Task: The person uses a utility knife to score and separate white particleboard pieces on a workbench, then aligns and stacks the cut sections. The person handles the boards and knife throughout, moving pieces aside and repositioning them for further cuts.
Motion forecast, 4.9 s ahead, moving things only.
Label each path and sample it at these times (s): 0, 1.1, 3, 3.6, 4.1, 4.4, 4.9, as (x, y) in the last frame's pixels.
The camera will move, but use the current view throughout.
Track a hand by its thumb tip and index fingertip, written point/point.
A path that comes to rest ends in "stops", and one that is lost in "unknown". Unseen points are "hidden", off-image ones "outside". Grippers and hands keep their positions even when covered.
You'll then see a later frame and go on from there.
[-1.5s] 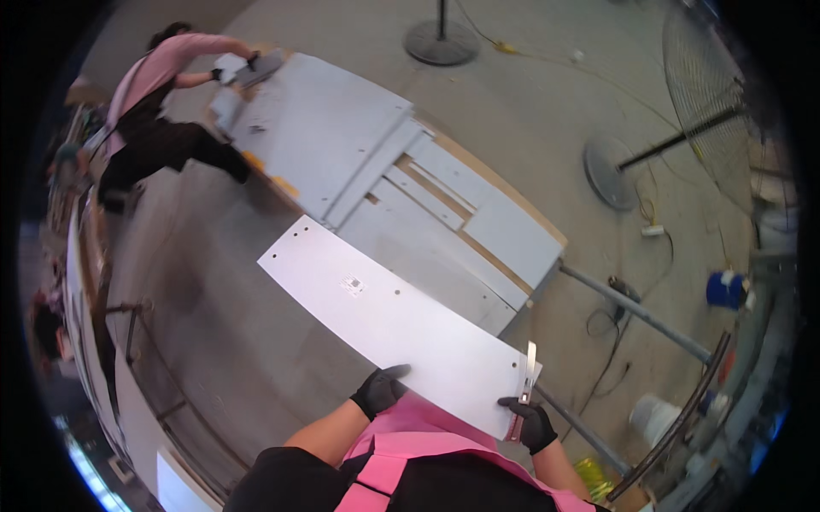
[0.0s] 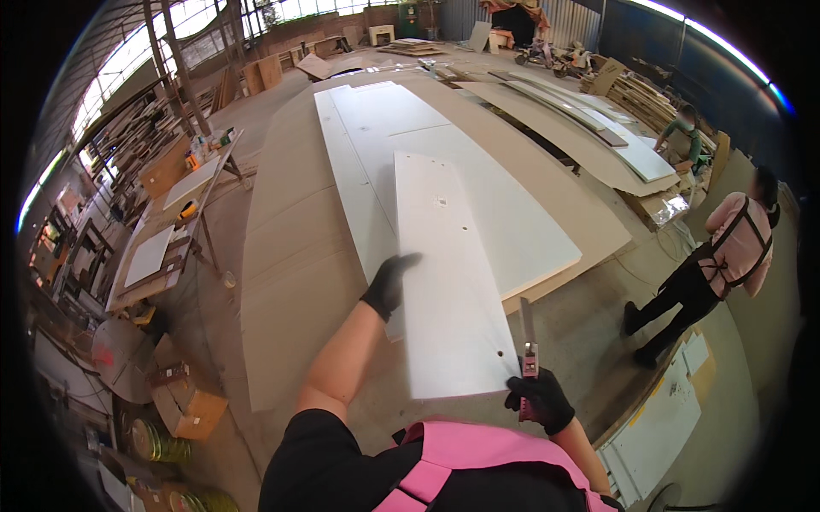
white drilled particleboard panel with label: (448, 269) (399, 282) (412, 285) (398, 281) (391, 283) (390, 273) (387, 235)
utility knife: (528, 361) (491, 328) (465, 249) (383, 339) (402, 311) (432, 279) (442, 230)
left hand: (419, 254)/(429, 255) (328, 333)/(324, 343) (272, 316)/(269, 315) (309, 287)/(299, 306) (313, 292)/(299, 316) (307, 303)/(298, 327) (354, 282)/(340, 307)
right hand: (511, 382)/(509, 381) (495, 334)/(477, 335) (466, 249)/(472, 251) (397, 343)/(402, 342) (393, 311)/(395, 318) (430, 276)/(426, 286) (442, 230)/(445, 241)

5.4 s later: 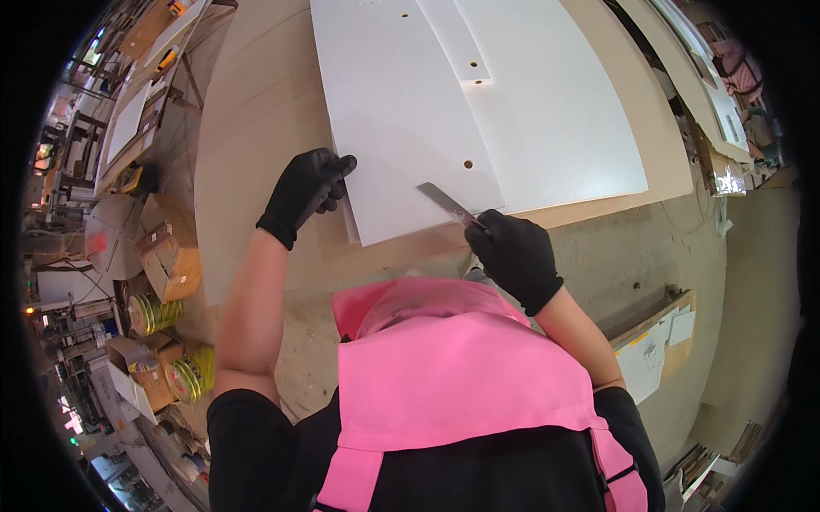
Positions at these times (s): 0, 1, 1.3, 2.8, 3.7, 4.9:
white drilled particleboard panel with label: (400, 96) (396, 99) (396, 83) (459, 44) (464, 89) (443, 109)
utility knife: (466, 218) (511, 218) (500, 192) (612, 142) (632, 105) (547, 121)
left hand: (354, 158)/(333, 180) (360, 153)/(343, 173) (363, 156)/(347, 173) (404, 40)/(406, 39) (425, 131)/(423, 94) (245, 168)/(259, 168)
right hand: (481, 229)/(491, 235) (505, 219)/(501, 213) (493, 188)/(486, 194) (600, 142)/(595, 138) (629, 101)/(631, 113) (541, 127)/(547, 141)

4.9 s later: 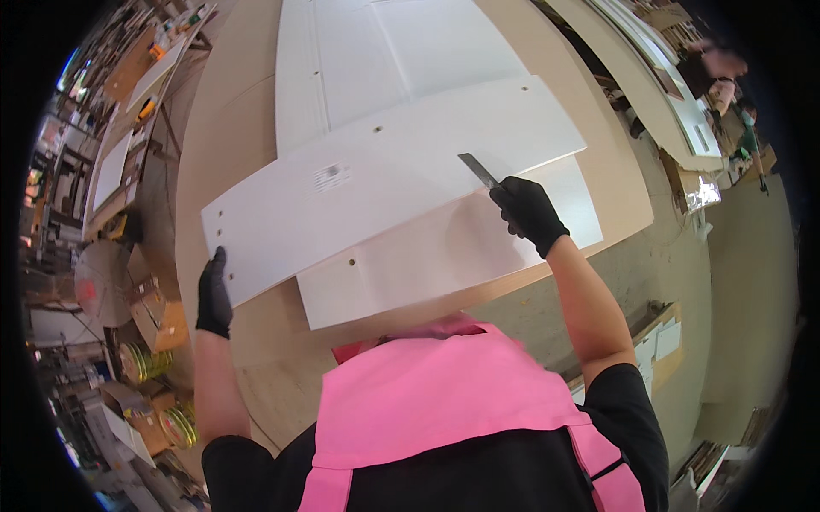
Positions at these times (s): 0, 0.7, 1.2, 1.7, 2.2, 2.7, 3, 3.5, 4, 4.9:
white drilled particleboard panel with label: (397, 179) (384, 190) (378, 187) (398, 178) (357, 175) (355, 184) (352, 190) (346, 192) (346, 195) (346, 201)
utility knife: (495, 187) (326, 279) (310, 320) (428, 243) (430, 215) (405, 323) (397, 320) (398, 321) (391, 328) (430, 327)
left hand: (218, 250)/(231, 246) (261, 252)/(281, 253) (267, 250)/(286, 251) (263, 232)/(249, 204) (311, 290)/(274, 254) (302, 282)/(278, 249) (301, 278)/(280, 244) (301, 273)/(287, 236) (301, 272)/(288, 229) (308, 325)/(285, 285)
right hand: (488, 195)/(495, 207) (340, 292)/(347, 291) (320, 320)/(330, 314) (419, 231)/(418, 240) (432, 220)/(438, 232) (424, 339)/(422, 338) (404, 339)/(410, 337) (407, 348)/(403, 343) (385, 349)/(399, 345) (414, 336)/(415, 320)

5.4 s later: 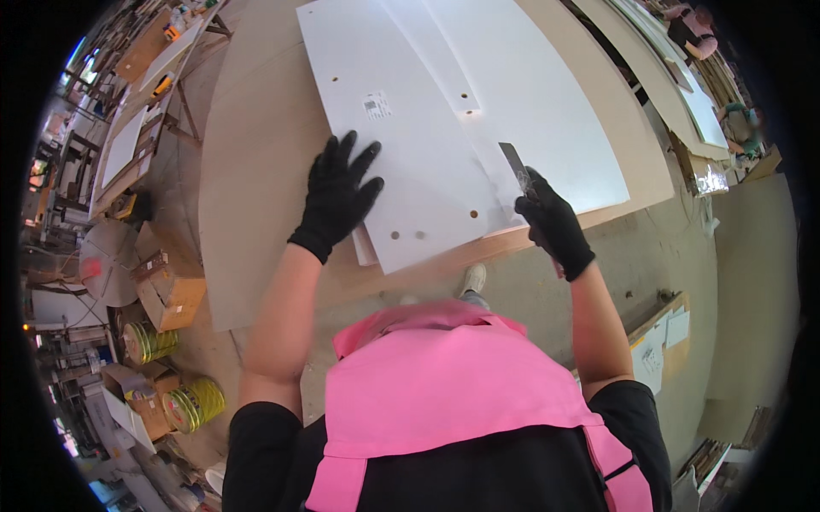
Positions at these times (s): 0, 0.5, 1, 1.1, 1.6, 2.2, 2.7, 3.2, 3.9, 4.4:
white drilled particleboard panel with label: (391, 122) (395, 126) (395, 129) (395, 130) (369, 126) (367, 69) (454, 129) (456, 141) (460, 159) (465, 163)
utility knife: (529, 195) (469, 246) (433, 246) (385, 291) (475, 219) (531, 208) (601, 171) (617, 183) (596, 126) (591, 135)
left hand: (375, 184)/(375, 146) (371, 177)/(372, 143) (377, 176)/(377, 141) (378, 176)/(376, 141) (337, 180)/(349, 174) (324, 156)/(320, 118) (316, 208)/(309, 174) (570, 183)/(570, 145) (364, 119)/(358, 91) (366, 119)/(364, 90)
right hand: (518, 212)/(516, 187) (493, 263)/(478, 229) (438, 278)/(418, 246) (421, 298)/(396, 270) (471, 238)/(474, 206) (537, 207)/(519, 187) (598, 168)/(594, 158) (616, 171)/(607, 164) (604, 132)/(597, 121) (596, 135)/(592, 134)

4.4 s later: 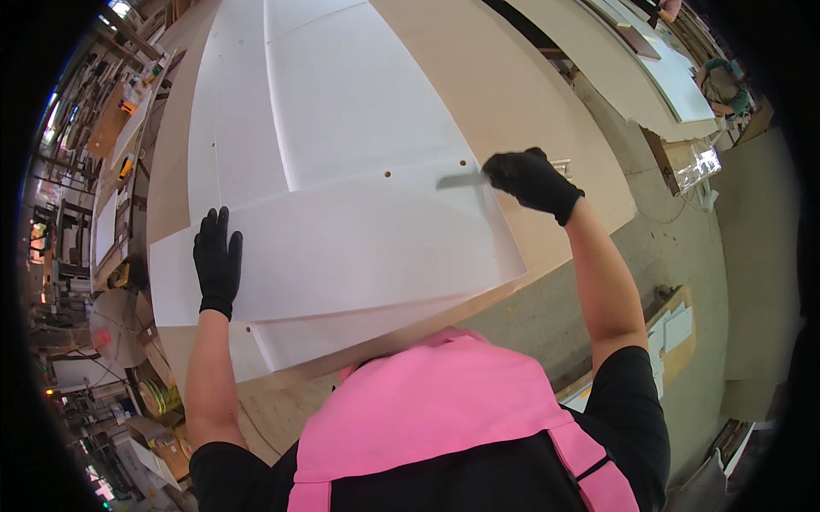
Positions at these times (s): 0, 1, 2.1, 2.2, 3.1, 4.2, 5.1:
white drilled particleboard panel with label: (343, 246) (321, 250) (314, 235) (310, 239) (296, 220) (269, 261) (268, 228)
utility knife: (487, 177) (542, 296) (332, 271) (287, 322) (272, 312) (274, 388) (379, 347)
left hand: (234, 236)/(223, 209) (469, 300)/(477, 257) (210, 347)/(218, 341) (220, 350)/(223, 338) (194, 341)/(204, 330) (231, 366)/(253, 384) (272, 375)/(293, 379)
right hand: (493, 175)/(488, 174) (546, 284)/(540, 271) (339, 286)/(325, 255) (308, 330)/(287, 307) (281, 325)/(266, 299) (287, 405)/(271, 378) (361, 358)/(365, 346)

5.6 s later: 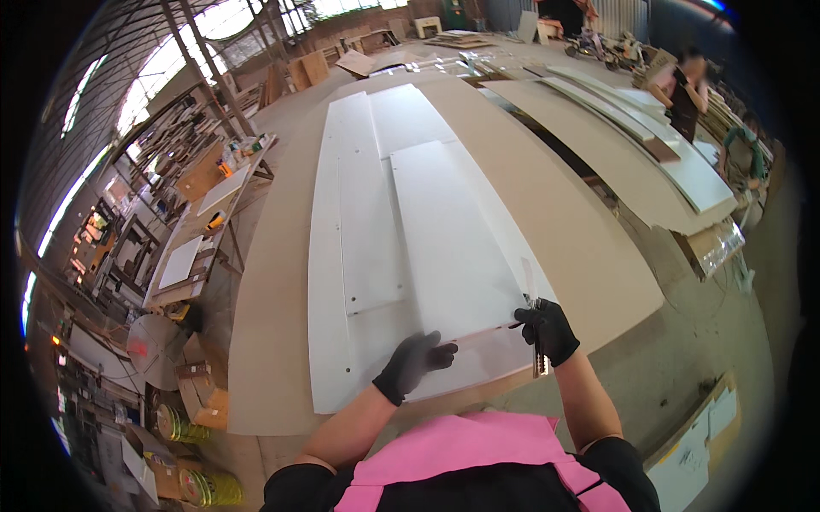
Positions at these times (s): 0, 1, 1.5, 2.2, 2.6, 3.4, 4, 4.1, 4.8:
white drilled particleboard panel with label: (455, 237) (472, 251) (494, 269) stops
utility knife: (534, 320) (549, 305) outside outside outside outside outside outside outside
left hand: (434, 333)/(445, 339) (444, 336)/(430, 350) (459, 330)/(442, 335) (442, 300)/(442, 287) (439, 331)/(440, 297) (444, 354)/(443, 320) (443, 359)/(444, 332) (448, 363)/(448, 342) (472, 426)/(478, 413)
right hand: (520, 313)/(522, 316) (538, 325)/(538, 316) outside outside outside outside outside outside outside

